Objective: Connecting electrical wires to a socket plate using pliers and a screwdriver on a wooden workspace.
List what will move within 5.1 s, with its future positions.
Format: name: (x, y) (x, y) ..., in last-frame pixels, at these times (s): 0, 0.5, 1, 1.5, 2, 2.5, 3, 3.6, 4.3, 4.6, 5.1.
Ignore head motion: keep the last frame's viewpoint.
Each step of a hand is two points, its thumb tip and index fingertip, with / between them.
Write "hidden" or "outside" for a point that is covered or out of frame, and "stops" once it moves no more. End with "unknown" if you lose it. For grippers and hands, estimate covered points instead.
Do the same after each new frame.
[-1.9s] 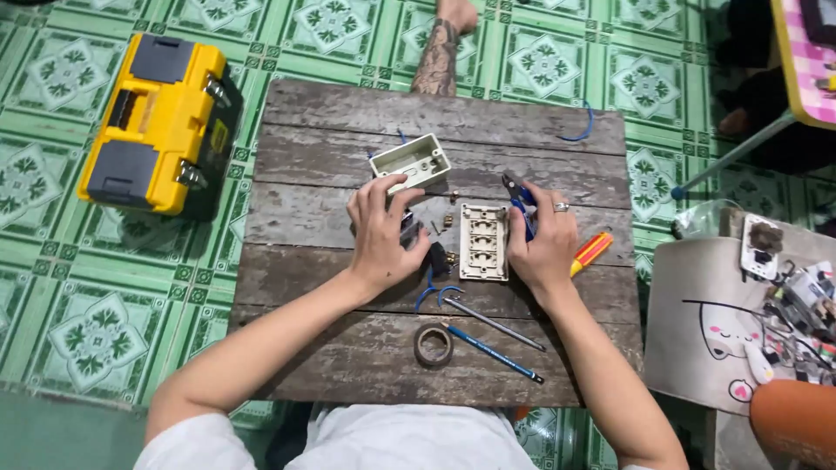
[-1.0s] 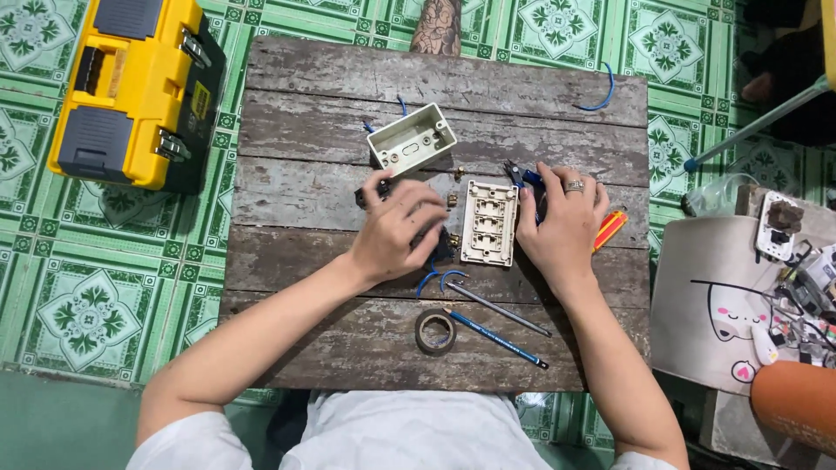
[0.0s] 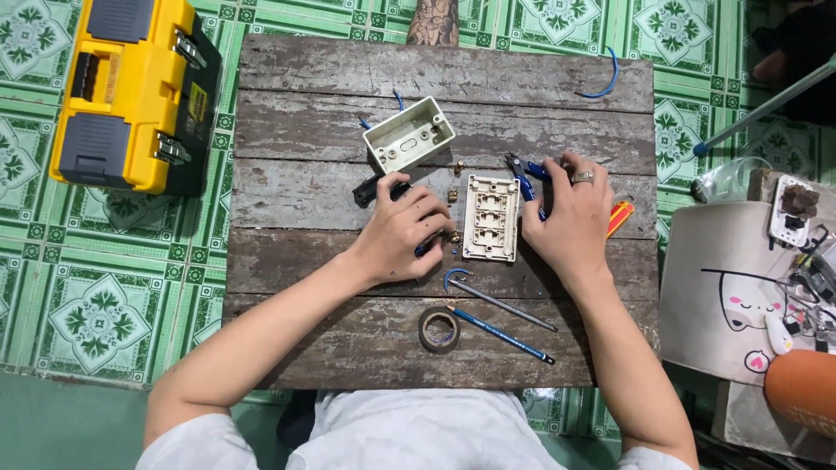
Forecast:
blue-handled pliers: (526, 176) (525, 178) (527, 177) (554, 175) (468, 241) (456, 249) (459, 246) (457, 255) (459, 259) stops
black connector with blue wire: (426, 244) (415, 243) (407, 217) (421, 250) (397, 268) (401, 262) (400, 256) hidden hidden hidden hidden
small brass terminal: (455, 236) (455, 236) (454, 238) (452, 241) (432, 218) (435, 223) (434, 219) (439, 236) (441, 242) stops
left hand: (440, 237)/(447, 231) (436, 237)/(453, 215) (457, 259)/(451, 255) (451, 244)/(449, 245) (419, 211)/(430, 212) (426, 218)/(435, 215) (424, 215)/(430, 202) (435, 230)/(439, 193) (438, 236)/(444, 203) (439, 240)/(445, 207) (439, 244)/(445, 211)
right hand: (541, 201)/(548, 166) (537, 203)/(546, 166) (526, 202)/(547, 167) (554, 196)/(554, 166) (495, 254)/(454, 234) (478, 256)/(443, 249) (484, 252)/(446, 246) (479, 255)/(443, 254) (478, 263)/(445, 254) stops

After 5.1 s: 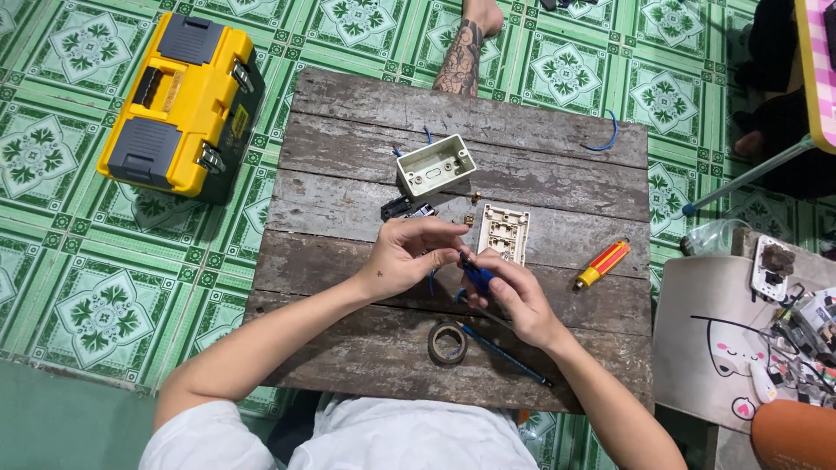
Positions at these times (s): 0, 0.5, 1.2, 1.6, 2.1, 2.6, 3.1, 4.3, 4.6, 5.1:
blue-handled pliers: (477, 274) (479, 274) (481, 274) (481, 271) (537, 275) (523, 258) (487, 275) (488, 283) stops
left hand: (461, 253)/(470, 224) (467, 260)/(476, 219) (467, 262)/(477, 222) (462, 249)/(469, 226) (453, 285)/(470, 273) (466, 258)/(469, 221) (466, 261)/(463, 219) (465, 272)/(467, 197) stops
right hand: (493, 281)/(465, 267) (497, 278)/(473, 267) (494, 277)/(475, 277) (496, 274)/(473, 272) (531, 289)/(514, 258) (507, 261)/(518, 228) (499, 278)/(474, 267) (503, 278)/(475, 280) stops

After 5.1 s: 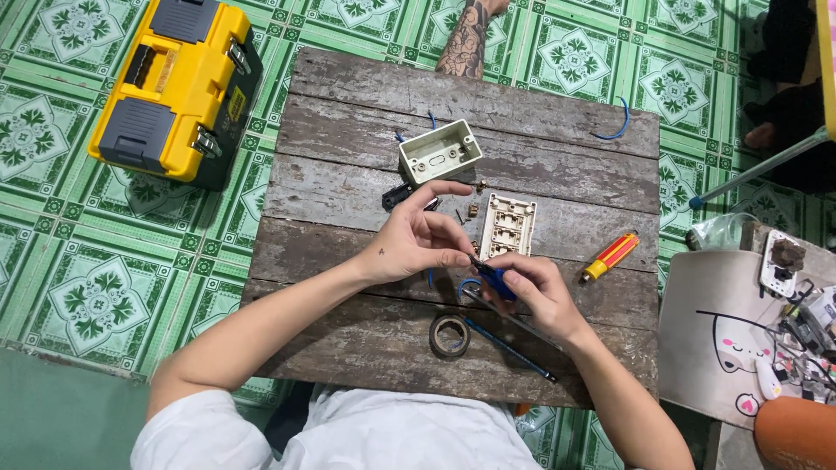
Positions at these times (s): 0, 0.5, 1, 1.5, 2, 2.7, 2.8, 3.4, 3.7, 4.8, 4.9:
blue-handled pliers: (494, 278) (490, 278) (500, 288) (502, 295) (500, 297) (485, 294) (476, 284) (514, 265) stops
black connector with blue wire: hidden hidden hidden hidden hidden (430, 243) (429, 261) (430, 238) (428, 239) hidden hidden
small brass terminal: (473, 260) (473, 270) (473, 281) (473, 289) (470, 290) (465, 247) (460, 225) (475, 249) stops
left hand: (468, 267)/(471, 187) (472, 272)/(480, 204) (472, 288)/(482, 220) (475, 291)/(484, 233) (472, 291)/(481, 231) (462, 243)/(455, 201) (459, 232)/(451, 196) (470, 251)/(460, 213) (475, 253)/(465, 223) (473, 255)/(465, 206) (474, 255)/(466, 203)
right hand: (509, 273)/(483, 273) (506, 283)/(475, 272) (502, 295)/(479, 271) (501, 305)/(484, 272) (500, 308)/(484, 279) (484, 301)/(477, 270) (476, 284)/(468, 264) (500, 271)/(509, 242) (499, 273)/(507, 249) stops

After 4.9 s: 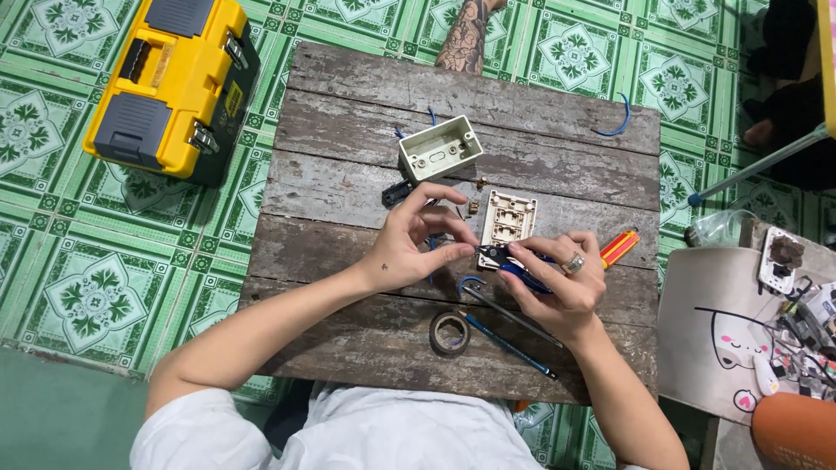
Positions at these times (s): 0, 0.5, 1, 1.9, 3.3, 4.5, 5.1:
left hand: (474, 251)/(467, 199) (471, 254)/(473, 199) (468, 246)/(468, 195) (435, 278)/(438, 268) (470, 248)/(469, 218) (472, 249)/(471, 222) (467, 247)/(476, 226)
right hand: (502, 268)/(506, 249) (500, 271)/(504, 254) (499, 271)/(512, 243) (504, 253)/(522, 229) (496, 266)/(510, 240) (494, 270)/(499, 250) (492, 269)/(493, 249)

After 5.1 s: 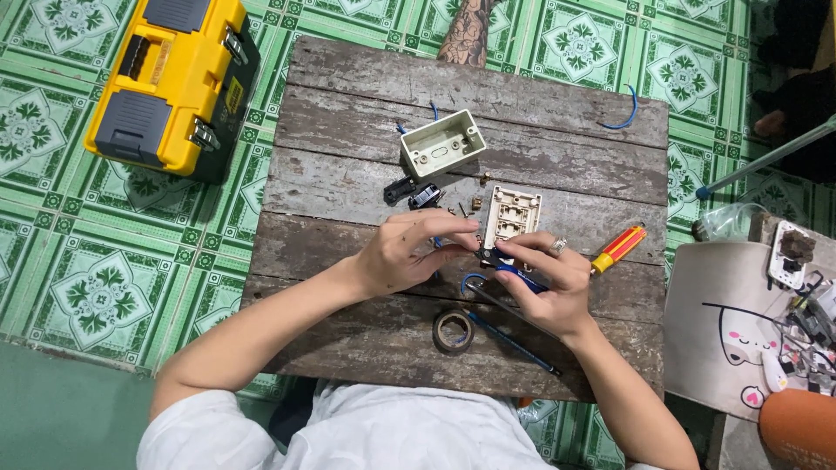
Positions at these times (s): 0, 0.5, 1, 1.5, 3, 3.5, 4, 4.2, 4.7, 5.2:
blue-handled pliers: (509, 268) (513, 266) (541, 252) (537, 257) (528, 254) (554, 235) (578, 206) (588, 198) (585, 208) (575, 214)
left hand: (472, 246)/(480, 225) (471, 245)/(487, 231) (474, 256)/(474, 246) (473, 260)/(486, 248) (469, 261)/(486, 250) (478, 263)/(490, 251) stops
right hand: (497, 267)/(497, 247) (498, 265)/(495, 246) (532, 252)/(535, 236) (524, 261)/(525, 245) (513, 260)/(513, 243) (543, 238)/(549, 217) (566, 212)/(585, 184) (578, 215)/(599, 182) (578, 219)/(603, 202) (570, 219)/(585, 200)

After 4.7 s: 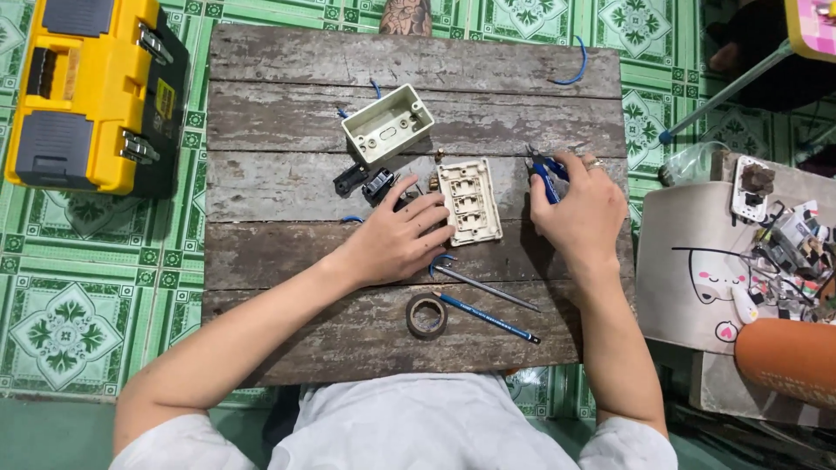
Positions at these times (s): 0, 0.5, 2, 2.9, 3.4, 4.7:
blue-handled pliers: (545, 172) (536, 179) (471, 227) (468, 228) (469, 229) (525, 174)
left hand: (448, 247)/(450, 232) (445, 245)/(452, 231) (432, 213)/(429, 214) (431, 215)/(423, 208) (431, 217)/(424, 213) (437, 224)/(437, 226)
right hand: (538, 185)/(561, 164) (530, 186)/(543, 164) (467, 233)/(462, 217) (466, 235)/(458, 211) (466, 237)/(459, 216) (516, 178)/(528, 150)

